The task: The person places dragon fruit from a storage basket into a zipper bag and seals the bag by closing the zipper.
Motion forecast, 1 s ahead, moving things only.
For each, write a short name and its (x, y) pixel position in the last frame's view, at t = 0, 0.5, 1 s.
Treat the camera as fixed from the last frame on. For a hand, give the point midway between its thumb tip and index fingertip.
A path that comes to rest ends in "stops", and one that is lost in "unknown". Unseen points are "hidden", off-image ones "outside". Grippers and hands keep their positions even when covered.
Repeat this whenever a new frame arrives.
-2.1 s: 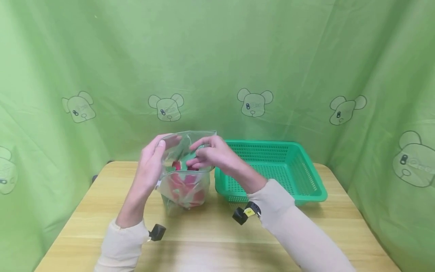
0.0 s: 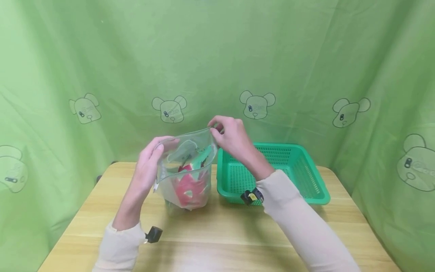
left hand: (180, 141) (174, 149) unknown

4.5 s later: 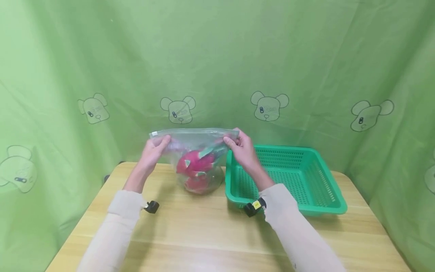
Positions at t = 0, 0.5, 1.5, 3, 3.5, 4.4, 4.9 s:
clear plastic zipper bag: (198, 159) (195, 165) (190, 185) (195, 181) (196, 178) (198, 185) (199, 187)
pink dragon fruit: (196, 164) (192, 173) (183, 195) (192, 191) (196, 188) (200, 187) (200, 186)
pink dragon fruit: (198, 183) (195, 188) hidden (195, 165) (197, 161) (202, 165) (204, 165)
left hand: (184, 138) (183, 152) (179, 182) (189, 182) (189, 179) (177, 196) (171, 198)
right hand: (235, 137) (234, 152) (228, 188) (221, 202) (222, 200) (225, 211) (227, 214)

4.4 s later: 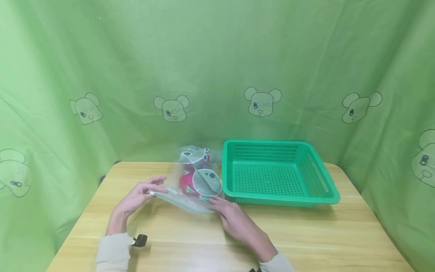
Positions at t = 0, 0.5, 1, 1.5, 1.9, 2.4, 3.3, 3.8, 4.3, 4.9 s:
left hand: (174, 193) (169, 196) (172, 194) (172, 203) (173, 204) (175, 204) stops
right hand: (223, 206) (225, 209) (226, 213) (230, 217) (228, 213) (212, 222) (183, 217) (182, 212) (175, 212) (173, 209)

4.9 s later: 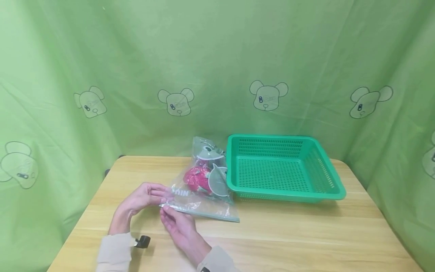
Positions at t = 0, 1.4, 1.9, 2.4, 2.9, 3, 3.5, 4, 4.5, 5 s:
right hand: (177, 204) (183, 204) (184, 204) (188, 205) (192, 206) (193, 206) (194, 207) (198, 208) (202, 209) (205, 209)

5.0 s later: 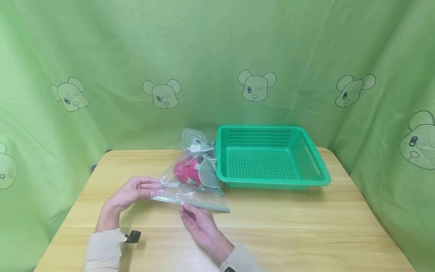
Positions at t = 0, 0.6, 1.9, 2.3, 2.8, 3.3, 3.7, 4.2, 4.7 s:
right hand: (196, 202) (200, 202) (208, 202) (212, 202) (215, 202) (220, 202) (222, 203) (228, 202) (232, 202)

